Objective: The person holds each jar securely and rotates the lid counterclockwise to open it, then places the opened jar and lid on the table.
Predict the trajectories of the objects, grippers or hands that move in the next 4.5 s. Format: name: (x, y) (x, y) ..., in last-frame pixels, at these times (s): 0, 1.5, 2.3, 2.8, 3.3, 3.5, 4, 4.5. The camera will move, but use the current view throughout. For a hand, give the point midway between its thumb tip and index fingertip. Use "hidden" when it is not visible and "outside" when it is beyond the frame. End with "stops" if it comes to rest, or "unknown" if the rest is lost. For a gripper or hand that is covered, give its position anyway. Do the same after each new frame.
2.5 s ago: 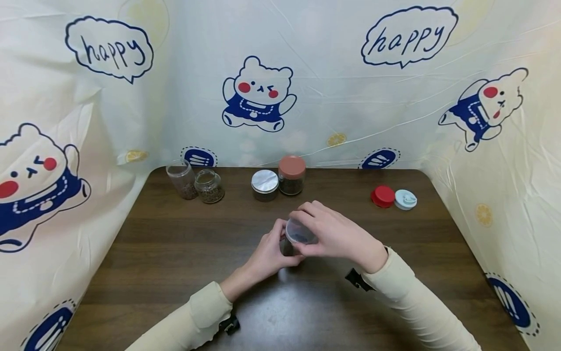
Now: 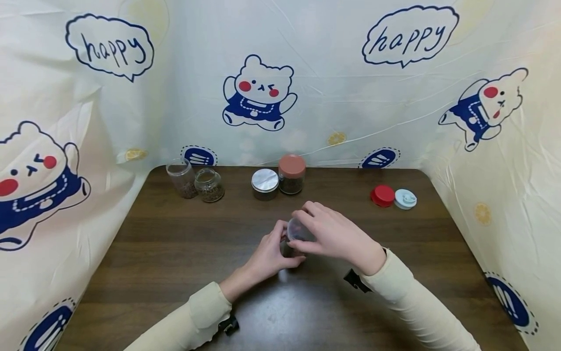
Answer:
narrow clear plastic jar: (289, 244) (290, 237) (290, 236) (290, 236) (289, 235) (287, 234) (285, 232) (282, 231)
translucent plastic lid: (301, 229) (391, 214) (392, 213) (392, 213) (393, 212) (394, 213) (399, 215) (399, 215)
left hand: (292, 244) (284, 241) (284, 240) (285, 240) (283, 240) (281, 239) (279, 236) (274, 233)
right hand: (283, 232) (383, 216) (387, 218) (387, 217) (386, 215) (378, 214) (346, 219) (333, 228)

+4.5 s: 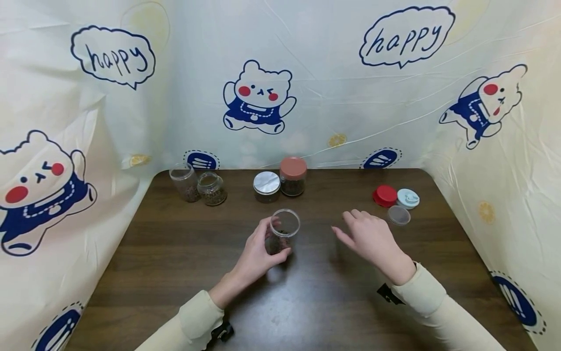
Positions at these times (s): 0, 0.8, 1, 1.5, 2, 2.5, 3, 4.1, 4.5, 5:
narrow clear plastic jar: (283, 232) (209, 195) (194, 194) (184, 195) (185, 197) stops
left hand: (276, 235) (203, 201) (187, 197) (175, 198) (177, 200) (172, 196) (223, 203) (259, 229) (257, 233) (258, 236)
right hand: (334, 229) (338, 230) (339, 230) (344, 232) (344, 234) (342, 234) (337, 233) (319, 219) (303, 183) (280, 168)

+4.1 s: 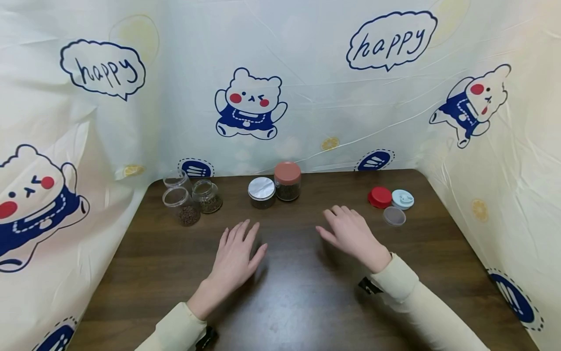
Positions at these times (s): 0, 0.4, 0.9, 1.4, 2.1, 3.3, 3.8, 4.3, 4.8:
wide glass jar of dark beans: (288, 188) (288, 188) (288, 188) (288, 190) (296, 197) (297, 238) stops
salmon pink lid: (287, 172) (287, 172) (286, 171) (285, 172) (295, 179) (311, 222) (311, 222) (308, 222) (305, 222)
left hand: (254, 235) (252, 238) (253, 242) (255, 244) (254, 242) (258, 251) (271, 245) (288, 236) (292, 237)
right hand: (313, 223) (296, 187) (274, 172) (273, 174) (284, 182) (299, 222) (298, 223) (295, 221) (293, 223)

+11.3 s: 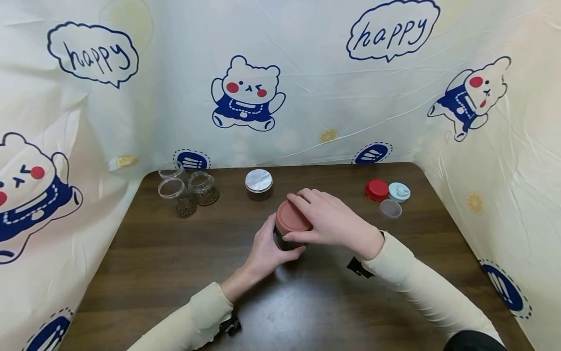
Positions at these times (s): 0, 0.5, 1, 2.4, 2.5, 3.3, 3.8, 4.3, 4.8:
salmon pink lid: (295, 217) (294, 216) (293, 215) (298, 216) (298, 217) (328, 200) (357, 199) (358, 206) (361, 205)
right hand: (280, 217) (281, 218) (282, 217) (282, 218) (282, 218) (314, 198) (346, 200) (348, 209) (352, 210)

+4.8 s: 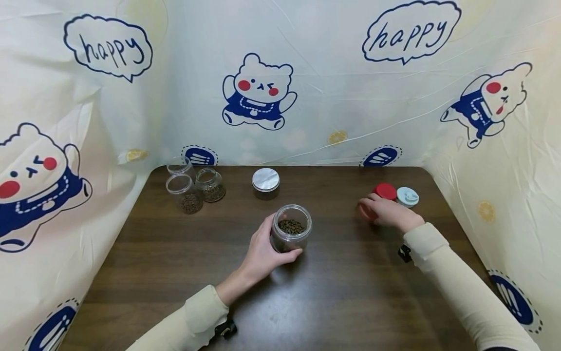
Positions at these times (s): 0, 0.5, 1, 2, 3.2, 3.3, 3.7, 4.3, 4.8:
wide glass jar of dark beans: (290, 229) (287, 227) (276, 224) (214, 208) (207, 204) stops
left hand: (284, 232) (281, 231) (269, 228) (205, 210) (199, 210) (199, 210) (198, 213) (225, 228) (252, 234)
right hand: (360, 213) (363, 210) (352, 216) (335, 230) (336, 234) stops

